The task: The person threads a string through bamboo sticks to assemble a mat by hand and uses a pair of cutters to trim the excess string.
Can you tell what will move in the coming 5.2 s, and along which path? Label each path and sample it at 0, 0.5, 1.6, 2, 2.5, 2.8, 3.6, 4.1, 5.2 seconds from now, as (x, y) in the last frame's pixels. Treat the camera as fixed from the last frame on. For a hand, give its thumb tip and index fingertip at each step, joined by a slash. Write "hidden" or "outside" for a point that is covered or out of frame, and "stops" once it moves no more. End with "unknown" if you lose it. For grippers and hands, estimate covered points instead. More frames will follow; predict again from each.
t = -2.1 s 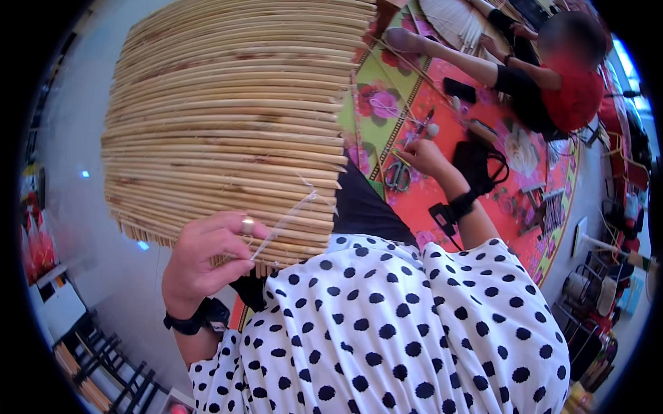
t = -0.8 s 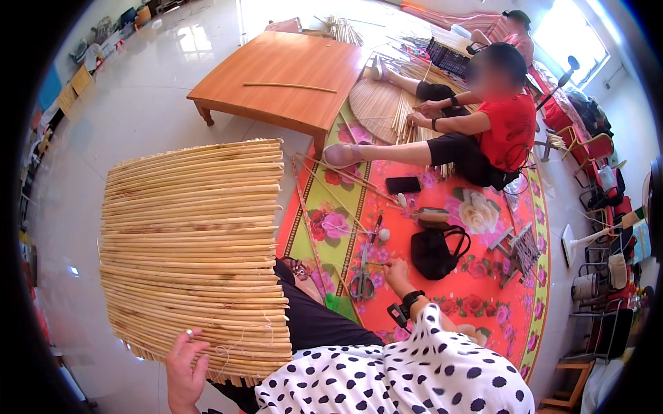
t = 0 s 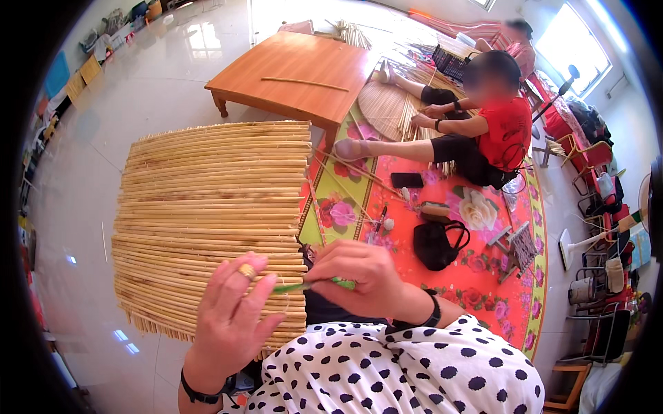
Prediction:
green-handled thread snips: (311, 285) (252, 301) (255, 304) (264, 306) (286, 304) (289, 303) (288, 301) (278, 301) (266, 286)
white string: (287, 305) (287, 305) (282, 297) (285, 299) (294, 302) (295, 302) (295, 305) (293, 293) (280, 291)
left hand: (281, 317)/(273, 277) (250, 303)/(253, 291) (254, 313)/(248, 293) (263, 316)/(256, 295) (274, 315)/(274, 298) (277, 313)/(277, 298) (275, 312)/(276, 297) (281, 308)/(271, 294) (270, 289)/(265, 282)
right hand: (314, 286)/(310, 275) (323, 258)/(317, 248) (306, 288)/(303, 283) (311, 300)/(310, 294) (315, 310)/(312, 303) (314, 310)/(312, 303) (314, 308)/(312, 302) (314, 294)/(314, 290) (306, 297)/(293, 292)

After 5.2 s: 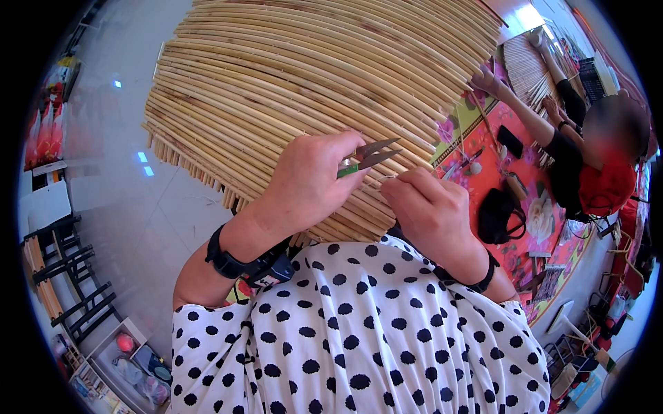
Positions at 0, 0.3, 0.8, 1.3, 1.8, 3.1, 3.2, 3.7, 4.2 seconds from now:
green-handled thread snips: (360, 159) (379, 173) (371, 182) (385, 177) (378, 173) (391, 190) (392, 190) (392, 191) (376, 189)
white string: (388, 179) (412, 182) (406, 188) (409, 190) (401, 185) (412, 196) (413, 196) (420, 195) (428, 194)
left hand: (365, 167)/(363, 155) (380, 182)/(378, 161) (368, 197)/(367, 170) (389, 194)/(390, 167) (385, 184)/(380, 169) (366, 202)/(369, 186) (368, 202)/(371, 186) (366, 202)/(369, 186) (380, 205)/(380, 173)
right hand: (401, 199)/(391, 185) (423, 183)/(427, 179) (420, 186)/(427, 183) (417, 191)/(425, 187) (412, 188)/(416, 182) (416, 193)/(423, 191) (416, 194)/(423, 191) unknown

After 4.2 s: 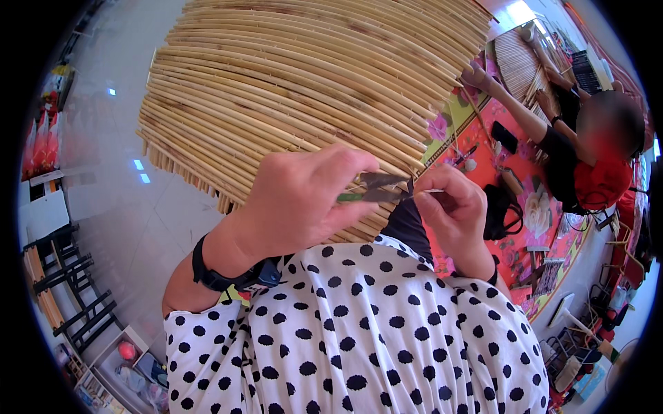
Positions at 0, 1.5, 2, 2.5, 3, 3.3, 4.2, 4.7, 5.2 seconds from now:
bamboo stick mat: (304, 106) (324, 79) (326, 98) (303, 82) (303, 82) (303, 82) (303, 82) (299, 94) (299, 101)
green-handled thread snips: (368, 188) (184, 233) (196, 220) (253, 207) (410, 222) (451, 183) (431, 194) hidden hidden
white string: (423, 193) (349, 181) (349, 181) (349, 181) (349, 181) (284, 183) (351, 178) (366, 177) (356, 181)
left hand: (373, 205)/(371, 173) (190, 227)/(183, 233) (196, 216)/(199, 218) (281, 222)/(259, 206) (404, 233)/(407, 199) (253, 123)/(258, 115) (341, 198)/(350, 173) (359, 184)/(361, 176) (343, 186)/(336, 177)
right hand: (413, 196)/(417, 192) (474, 133)/(464, 125) (507, 123)/(502, 109) (412, 246)/(399, 194) (422, 225)/(411, 214) (450, 182)/(444, 183) (444, 160)/(440, 156) (396, 177)/(385, 195) (397, 175)/(377, 178)

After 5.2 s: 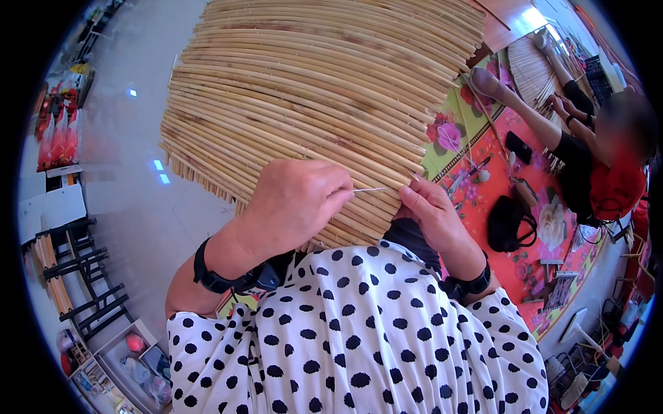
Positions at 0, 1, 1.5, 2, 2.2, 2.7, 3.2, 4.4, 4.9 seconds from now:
bamboo stick mat: (311, 112) (312, 117) (320, 108) (323, 95) (326, 89) (334, 71) (331, 70) (291, 108) (311, 96)
white string: (368, 189) (388, 172) (341, 169) (388, 157) (396, 167) (405, 183) (407, 189) (359, 209) (248, 180)
left hand: (348, 193)/(342, 184) (361, 161)/(347, 159) (234, 125)/(235, 122) (236, 203)/(237, 201) (253, 200)/(256, 201) (290, 205)/(292, 208) (294, 195)/(296, 200) (177, 217)/(180, 216) (85, 221)/(87, 207)
right hand: (402, 184)/(384, 186) (406, 175)/(388, 194) (428, 155)/(406, 157) (451, 142)/(438, 137) (461, 141)/(446, 135) (485, 141)/(473, 136) (485, 143)/(469, 138) (433, 154)/(414, 151) (405, 147)/(385, 154)

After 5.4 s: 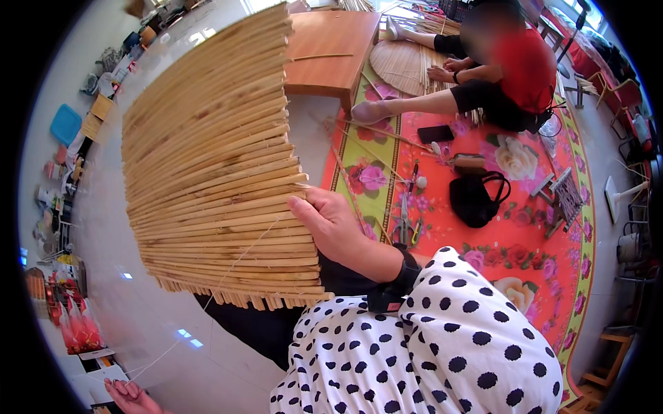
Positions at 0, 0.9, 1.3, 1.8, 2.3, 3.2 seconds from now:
bamboo stick mat: (218, 176) (229, 195) (223, 209) (219, 233) (234, 235) (234, 233)
white string: (218, 288) (198, 309) (210, 300) (226, 303) (199, 305) (228, 266)
left hand: (108, 387)/(111, 384) (103, 374)/(101, 365) (95, 377)/(104, 383) (96, 390)/(92, 379) (106, 376)/(100, 365) (252, 278)/(247, 272)
right hand: (290, 198)/(298, 216) (269, 231)/(275, 224) (251, 250)/(262, 246) (226, 258)/(244, 261) (254, 235)/(261, 228) (256, 237)/(271, 235)

